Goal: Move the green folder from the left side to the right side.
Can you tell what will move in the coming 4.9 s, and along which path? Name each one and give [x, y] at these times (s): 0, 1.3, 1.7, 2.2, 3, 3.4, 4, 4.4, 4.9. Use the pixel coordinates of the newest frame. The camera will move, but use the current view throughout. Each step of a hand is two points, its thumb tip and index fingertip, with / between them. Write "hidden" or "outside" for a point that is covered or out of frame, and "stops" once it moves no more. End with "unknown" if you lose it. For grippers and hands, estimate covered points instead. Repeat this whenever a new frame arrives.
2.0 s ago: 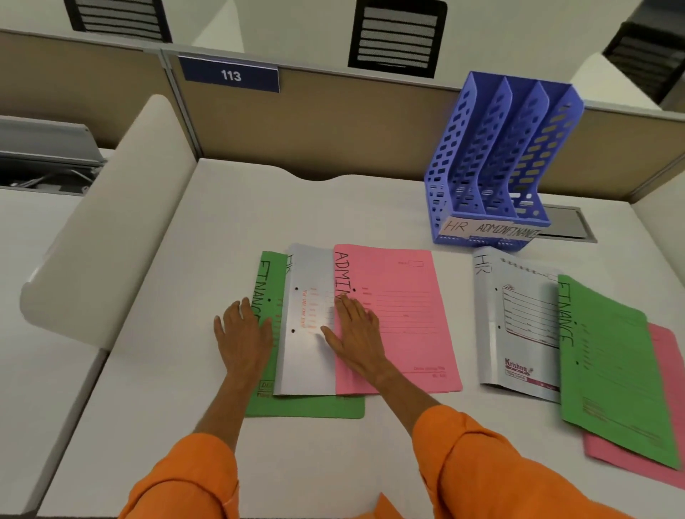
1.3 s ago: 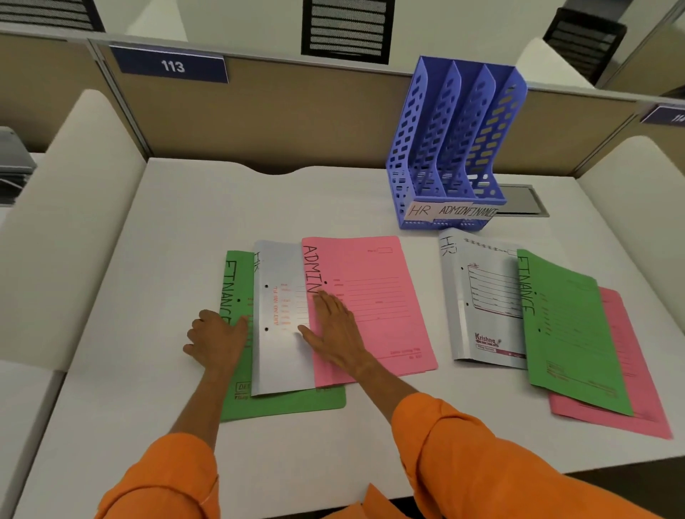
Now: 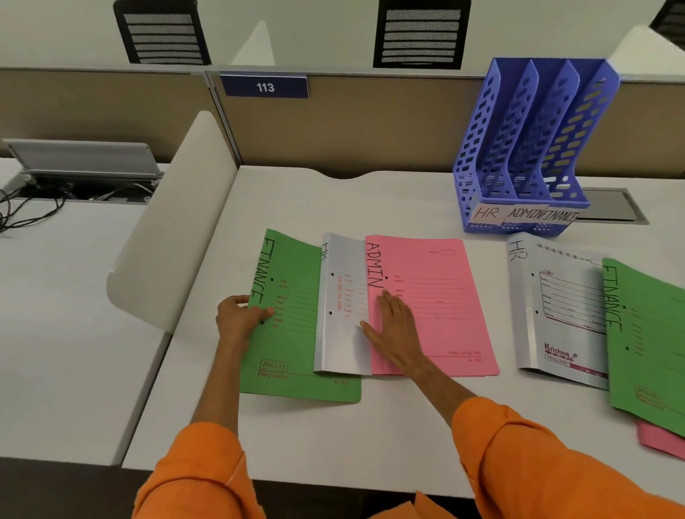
green FINANCE folder: [301, 319] [365, 282] [473, 289] [641, 328] outside outside outside outside outside
green FINANCE folder: [655, 348] [655, 348] [655, 348] [655, 348] hidden hidden [670, 358] outside outside
left hand: [273, 315]/[251, 303] [321, 271]/[323, 268] [421, 281]/[433, 279] [592, 321]/[606, 308] [671, 364]/[663, 336] [662, 365]/[632, 331] [676, 367]/[630, 342] outside/[673, 352] outside
right hand: [364, 322]/[382, 294] [413, 288]/[410, 289] [529, 293]/[525, 290] outside outside outside outside outside outside

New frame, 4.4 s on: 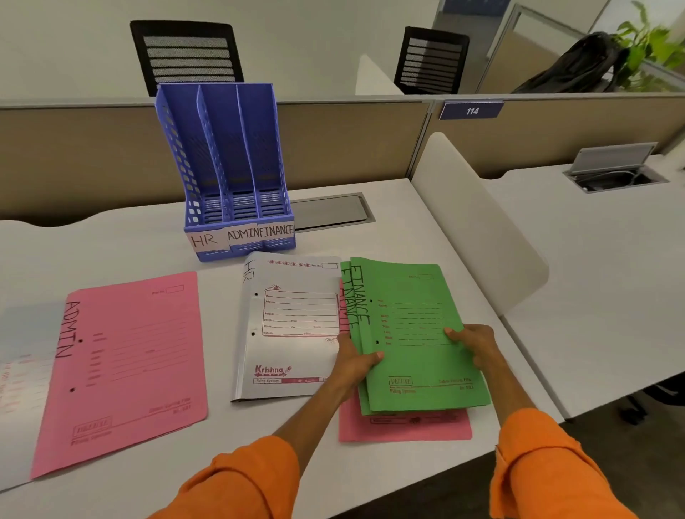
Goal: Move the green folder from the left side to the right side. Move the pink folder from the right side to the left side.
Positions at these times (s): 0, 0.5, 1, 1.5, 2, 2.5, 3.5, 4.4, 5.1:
green FINANCE folder: [414, 333] [424, 331] [421, 332] [422, 332] [420, 320] stops
pink ADMIN folder with black print: [400, 361] [400, 361] [400, 361] [400, 361] [399, 359] [402, 358] [306, 350] [178, 342] [130, 354]
left hand: [382, 359]/[360, 340] [396, 362]/[380, 340] [392, 357]/[375, 340] [355, 359]/[335, 346] [360, 373]/[353, 369] [357, 368]/[343, 359] [258, 365]/[239, 355] [99, 375]/[83, 364] [61, 388]/[44, 384]
right hand: [444, 334]/[452, 334] [456, 329]/[462, 326] [453, 332]/[469, 322] [414, 324]/[430, 312] [406, 335]/[424, 326] [410, 331]/[427, 324] [341, 315]/[358, 304] [225, 322]/[236, 309] [179, 337]/[197, 315]

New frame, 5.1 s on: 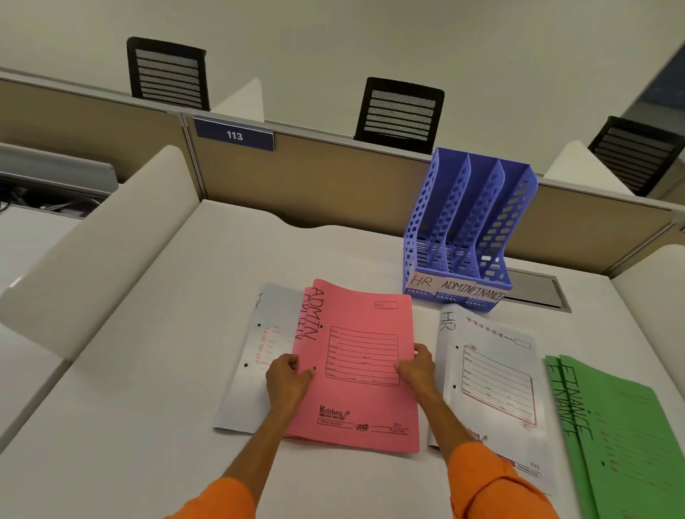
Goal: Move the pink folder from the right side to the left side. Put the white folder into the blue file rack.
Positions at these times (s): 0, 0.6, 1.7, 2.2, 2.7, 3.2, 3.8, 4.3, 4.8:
white HR folder with orange print: [276, 358] [276, 358] [286, 360] [280, 355] [258, 343] [241, 307] [343, 326] [462, 375] [511, 397]
left hand: [315, 371]/[299, 360] [318, 373]/[300, 362] [261, 365]/[234, 371] [248, 353]/[229, 357] [226, 335]/[202, 333] [208, 306]/[178, 298] [312, 331]/[297, 317] [430, 369]/[421, 360] [483, 390]/[469, 384]
right hand: [397, 363]/[410, 348] [394, 365]/[411, 351] [382, 378]/[392, 361] [380, 379]/[391, 362] [379, 380]/[391, 363] [377, 371]/[388, 354] [392, 348]/[393, 339] [510, 403]/[517, 395] [560, 428]/[564, 419]

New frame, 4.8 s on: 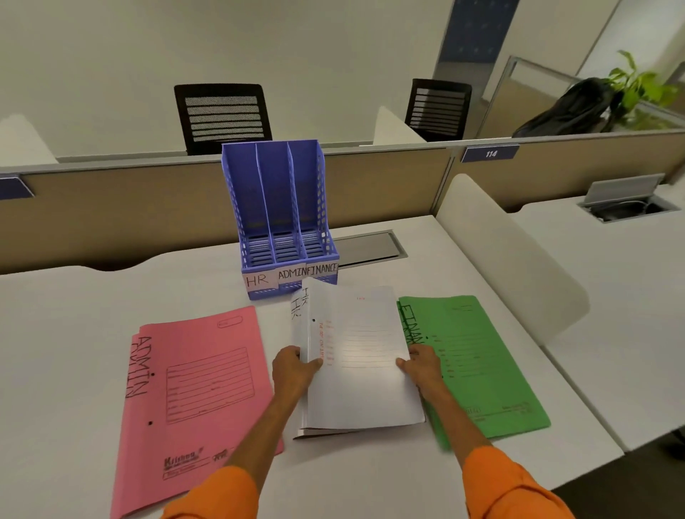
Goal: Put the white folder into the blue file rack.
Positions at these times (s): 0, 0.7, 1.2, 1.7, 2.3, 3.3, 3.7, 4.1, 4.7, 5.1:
white HR folder with orange print: [360, 355] [363, 354] [359, 359] [353, 362] [350, 364] [349, 369] [354, 369] [354, 362] [330, 292] [303, 279]
left hand: [323, 363]/[311, 362] [329, 367]/[302, 356] [325, 373]/[290, 370] [319, 379]/[285, 375] [311, 383]/[280, 375] [296, 384]/[292, 378] [317, 365]/[301, 366] [320, 355]/[307, 349] [305, 304]/[286, 292] [300, 284]/[261, 270]
right hand: [399, 364]/[403, 354] [401, 365]/[406, 355] [395, 367]/[401, 352] [390, 370]/[395, 354] [379, 359]/[386, 345] [328, 389]/[343, 372] [330, 397]/[345, 377] [346, 384]/[357, 367] [363, 335]/[350, 344] [353, 308]/[339, 329]

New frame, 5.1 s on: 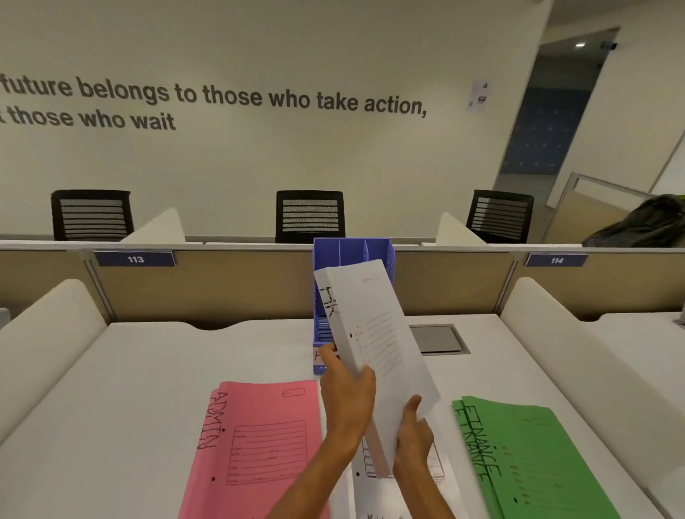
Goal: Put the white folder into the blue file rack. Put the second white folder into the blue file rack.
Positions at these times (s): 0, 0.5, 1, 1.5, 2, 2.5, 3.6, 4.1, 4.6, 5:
white HR folder with orange print: [377, 355] [332, 334] [312, 263] [313, 232] [320, 257] [321, 275] [320, 286] stops
left hand: [374, 360]/[343, 343] [319, 338]/[305, 330] [309, 288]/[295, 281] [315, 263]/[303, 250] [320, 289]/[305, 282] [322, 310]/[307, 302] [331, 369]/[312, 352] [341, 437]/[323, 425] [359, 452]/[341, 451] [373, 430]/[359, 442]
right hand: [417, 394]/[400, 415] [370, 364]/[358, 384] [345, 351]/[355, 332] [336, 353]/[348, 328] [336, 356]/[347, 331] [336, 357]/[348, 331] [352, 387]/[369, 353] [385, 444]/[400, 408] [419, 486]/[433, 456] [419, 481]/[435, 457]

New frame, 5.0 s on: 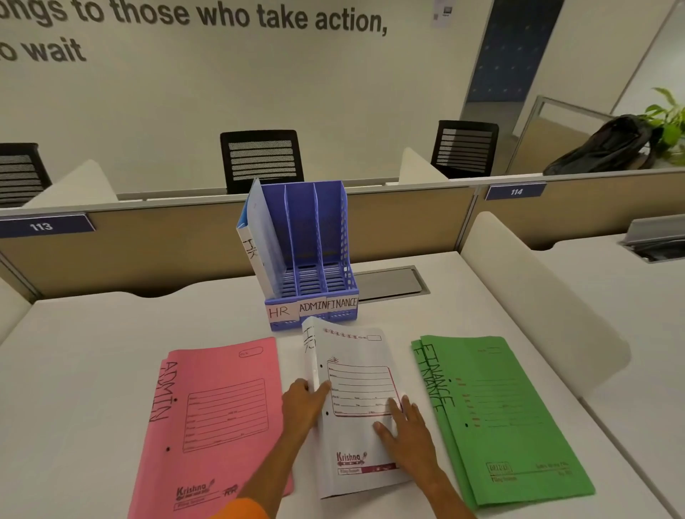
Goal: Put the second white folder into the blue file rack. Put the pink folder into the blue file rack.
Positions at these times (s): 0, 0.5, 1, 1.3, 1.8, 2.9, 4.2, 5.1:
white HR folder with maroon print: [359, 402] [355, 376] [337, 361] [314, 351] [251, 255] [267, 211] [271, 242] [271, 242]
left hand: [330, 382]/[316, 395] [341, 357]/[329, 360] [324, 348]/[298, 343] [295, 337]/[272, 333] [262, 258]/[237, 251] [279, 224]/[263, 218] [293, 304]/[277, 293] [194, 422]/[181, 402]
right hand: [377, 421]/[393, 397] [387, 374]/[385, 384] [370, 353]/[361, 361] [341, 337]/[336, 344] [303, 310]/[316, 283] [298, 317]/[311, 284] [298, 322]/[310, 285] [240, 436]/[260, 390]

